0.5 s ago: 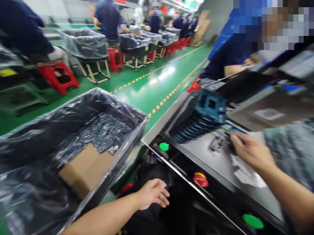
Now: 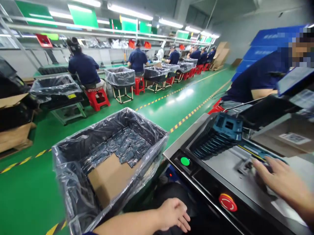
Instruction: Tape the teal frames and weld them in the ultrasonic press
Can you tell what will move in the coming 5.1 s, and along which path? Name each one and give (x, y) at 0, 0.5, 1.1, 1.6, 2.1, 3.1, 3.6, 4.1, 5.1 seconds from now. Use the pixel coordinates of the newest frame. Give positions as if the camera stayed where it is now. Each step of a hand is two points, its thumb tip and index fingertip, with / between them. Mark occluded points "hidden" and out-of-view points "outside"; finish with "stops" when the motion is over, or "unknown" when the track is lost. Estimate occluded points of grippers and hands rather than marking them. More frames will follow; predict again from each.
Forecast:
teal frame with yellow tape: (260, 153) (260, 153) (260, 153) (260, 153) (260, 153) (265, 157) (260, 153) (258, 233) outside
left hand: (189, 205)/(187, 208) (190, 197)/(189, 183) (198, 193)/(193, 169) (194, 207)/(188, 183) (186, 212)/(181, 192) (185, 207)/(181, 190) (186, 207)/(182, 190) (183, 202)/(179, 192) outside/(195, 205)

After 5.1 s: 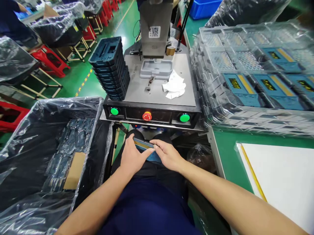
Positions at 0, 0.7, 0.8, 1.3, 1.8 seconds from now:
teal frame with yellow tape: (146, 149) (147, 152) (146, 153) (142, 151) (266, 46)
left hand: (149, 147)/(135, 135) (135, 137)/(136, 138) (135, 137)/(136, 138) (131, 138)/(132, 137) (133, 143)/(134, 141)
right hand: (155, 146)/(149, 143) (156, 144)/(150, 143) (155, 144)/(150, 143) (153, 165)/(148, 141) (255, 70)/(290, 46)

